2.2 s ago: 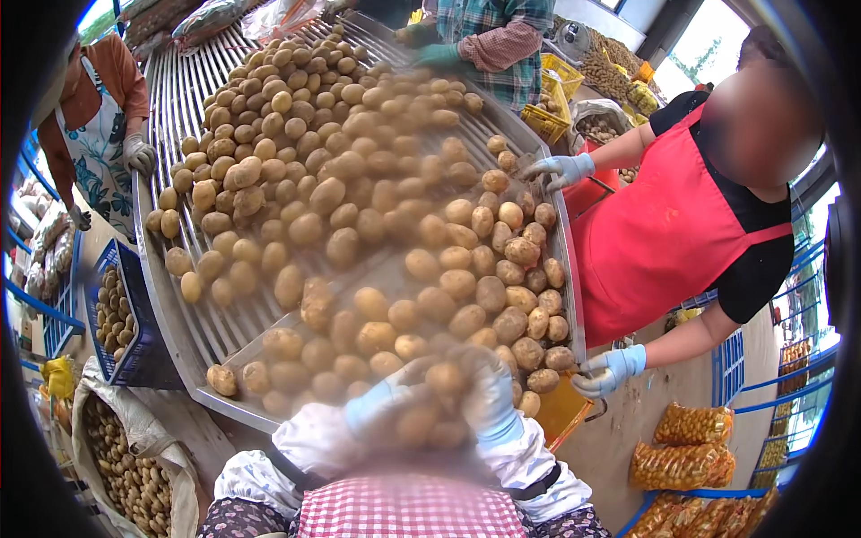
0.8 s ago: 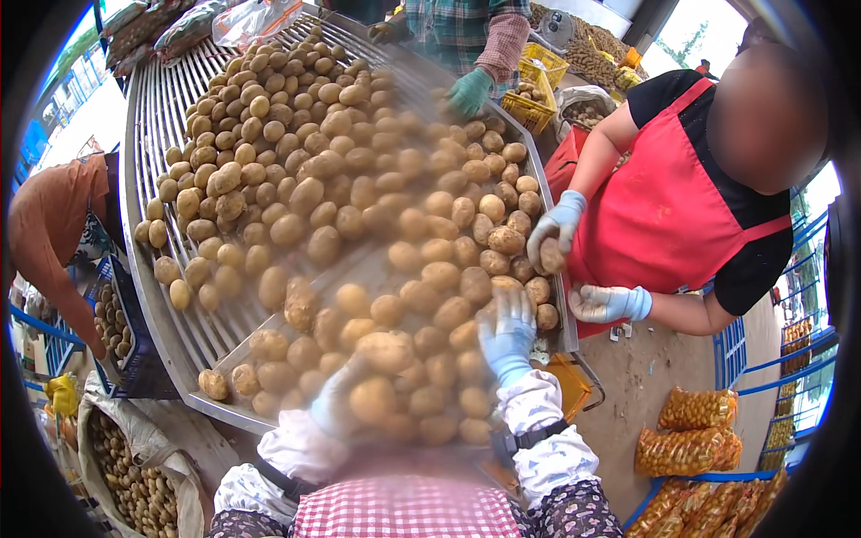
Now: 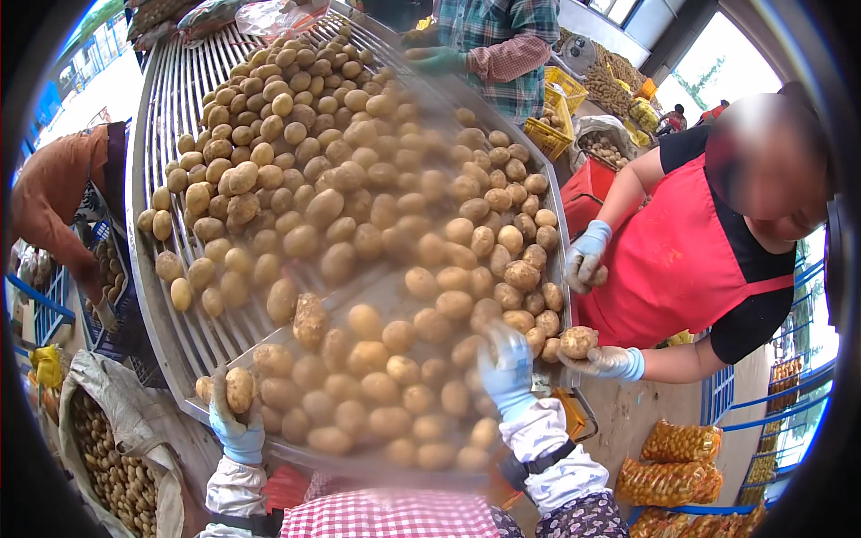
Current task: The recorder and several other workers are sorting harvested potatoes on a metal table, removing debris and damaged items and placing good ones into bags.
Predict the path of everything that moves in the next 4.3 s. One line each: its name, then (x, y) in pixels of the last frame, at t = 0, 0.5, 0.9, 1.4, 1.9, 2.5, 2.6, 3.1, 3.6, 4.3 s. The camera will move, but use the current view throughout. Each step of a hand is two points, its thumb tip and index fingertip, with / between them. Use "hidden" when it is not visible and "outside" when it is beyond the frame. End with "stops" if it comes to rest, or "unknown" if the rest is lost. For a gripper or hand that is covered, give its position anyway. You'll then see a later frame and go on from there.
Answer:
large oval potato: (239, 390) (240, 384) (237, 381) (235, 380) (238, 378) (241, 373) (237, 377) (252, 378) (244, 399) (227, 399)
long yellow potato: hidden hidden (490, 361) (499, 363) (499, 363) (514, 351) (502, 355) (485, 345) (268, 443) (260, 435)
brown oval potato: hidden hidden hidden hidden hidden (523, 385) (515, 388) (413, 403) (275, 402) hidden
left hand: (251, 398)/(217, 372) (255, 395)/(222, 368) (247, 394)/(218, 366) (245, 394)/(216, 365) (245, 394)/(215, 364) (247, 387)/(222, 361) (244, 388)/(218, 364) (259, 391)/(244, 365) (231, 397)/(250, 395) (195, 396)/(248, 387)
right hand: (474, 350)/(480, 329) (452, 328)/(458, 302) (517, 362)/(494, 348) (518, 355)/(521, 344) (519, 332)/(528, 308) (542, 343)/(510, 340) (539, 354)/(508, 352) (497, 312)/(478, 309) (279, 385)/(269, 358) (292, 383)/(286, 345)

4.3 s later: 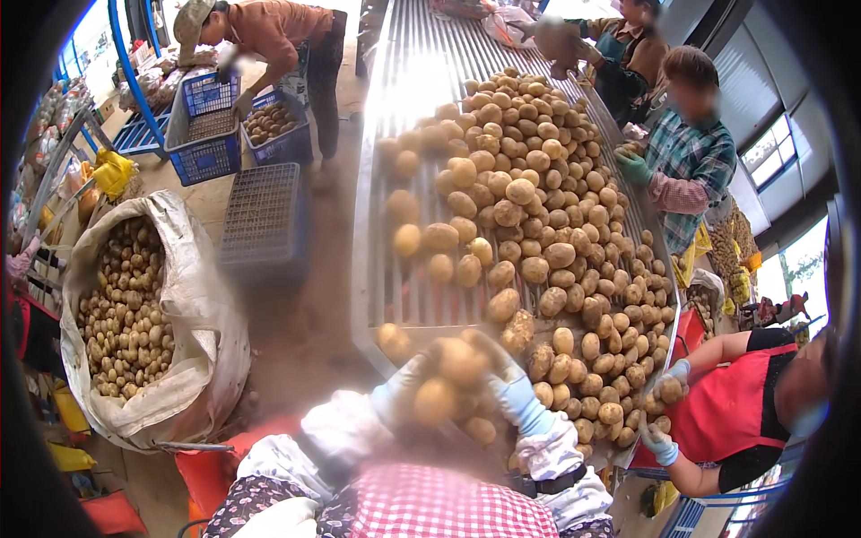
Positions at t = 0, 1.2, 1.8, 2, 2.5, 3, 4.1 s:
large oval potato: (459, 360) (423, 376) (326, 364) (320, 363) (296, 304) (254, 227) (230, 213)
left hand: (430, 344)/(476, 359) (416, 348)/(448, 347) (303, 349)/(332, 357) (299, 349)/(320, 352) (271, 279)/(291, 291) (237, 211)/(251, 217) (283, 260)/(273, 244)
right hand: (483, 370)/(490, 338) (503, 418)/(526, 386) (523, 413)/(545, 381) (547, 397)/(561, 379) (510, 345)/(523, 317) (515, 353)/(537, 324) (525, 354)/(543, 325)

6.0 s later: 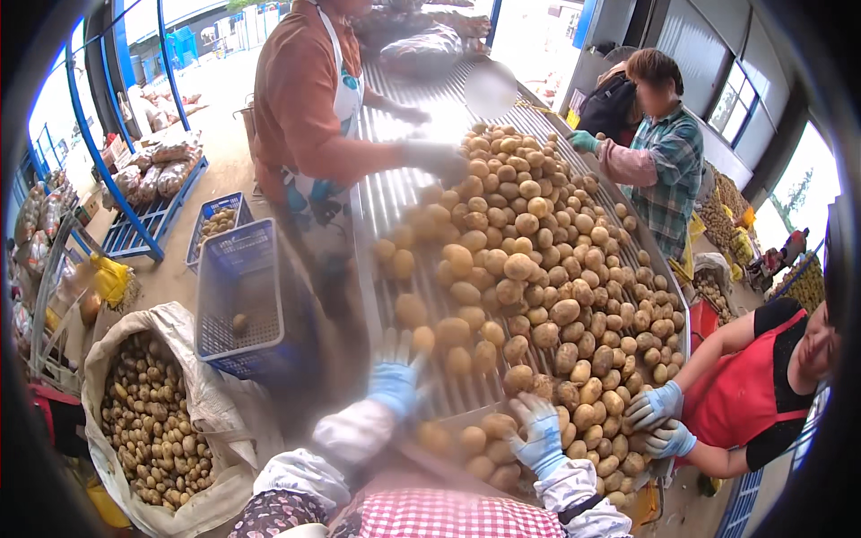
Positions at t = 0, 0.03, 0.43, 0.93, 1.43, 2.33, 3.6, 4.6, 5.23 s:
smooth yellow potato: hidden hidden hidden hidden hidden hidden (453, 392) (178, 419) hidden
left hand: (433, 383)/(428, 347) (443, 394)/(442, 359) (445, 330)/(431, 304) (463, 278)/(448, 256) (509, 294)/(501, 264) (499, 454)/(513, 420) (445, 366)/(465, 370) (170, 417)/(184, 407) (498, 463)/(506, 418)
right hand: (510, 436)/(517, 409) (522, 431)/(534, 403) (546, 436)/(570, 411) unknown

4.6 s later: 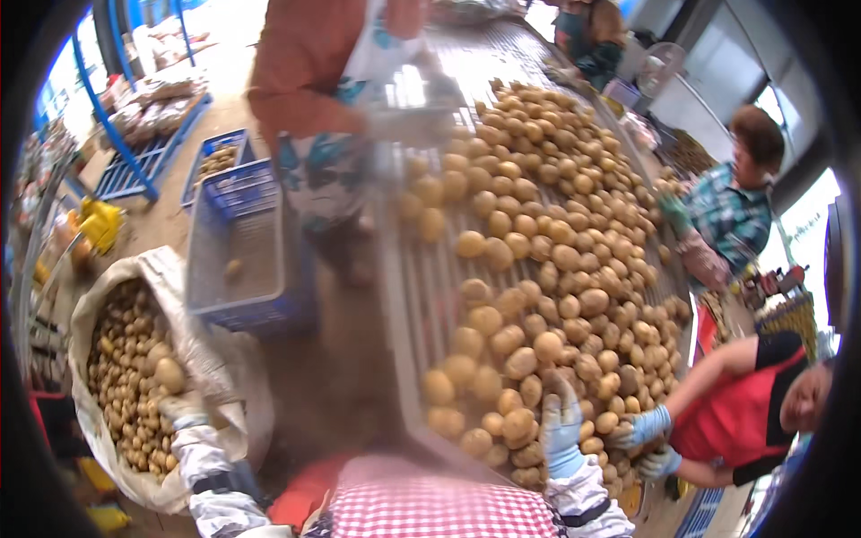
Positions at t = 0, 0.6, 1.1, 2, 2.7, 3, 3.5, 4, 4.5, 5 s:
rough brown potato: hidden hidden hidden hidden hidden hidden hidden hidden (636, 480) (602, 458)
left hand: (161, 374)/(177, 362) (504, 447)/(522, 403) (526, 435)/(541, 388) (560, 495)/(590, 458) (583, 493)/(601, 471) (626, 484)/(621, 475) (590, 468)/(605, 448) (598, 452)/(614, 427) (615, 499)/(630, 464) (612, 466)/(605, 441)
right hand: (549, 400)/(555, 376) (604, 490)/(594, 489) (582, 504)/(611, 488) (617, 499)/(621, 493) (617, 494)/(611, 490) (623, 493)/(612, 484) (613, 493)/(622, 485) (617, 480)/(636, 454) (630, 486)/(638, 470) (587, 482)/(608, 463)

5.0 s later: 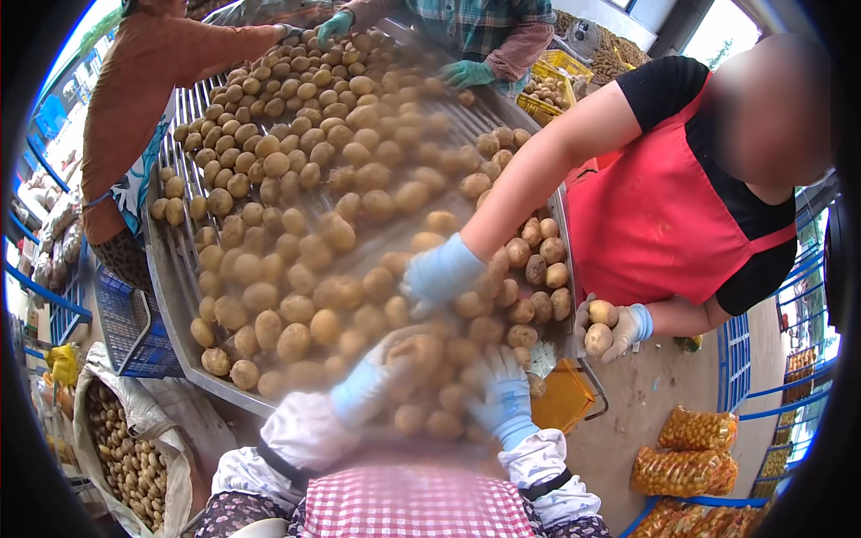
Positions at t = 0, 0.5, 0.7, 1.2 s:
rough brown potato: (414, 354) (279, 359) stops
left hand: (420, 361)/(425, 330) (296, 367)/(269, 325) (295, 366)/(263, 325) (298, 364)/(256, 328)
right hand: (477, 386)/(491, 354) (492, 364)/(505, 330) (473, 332)/(482, 301) (477, 310)/(488, 284)

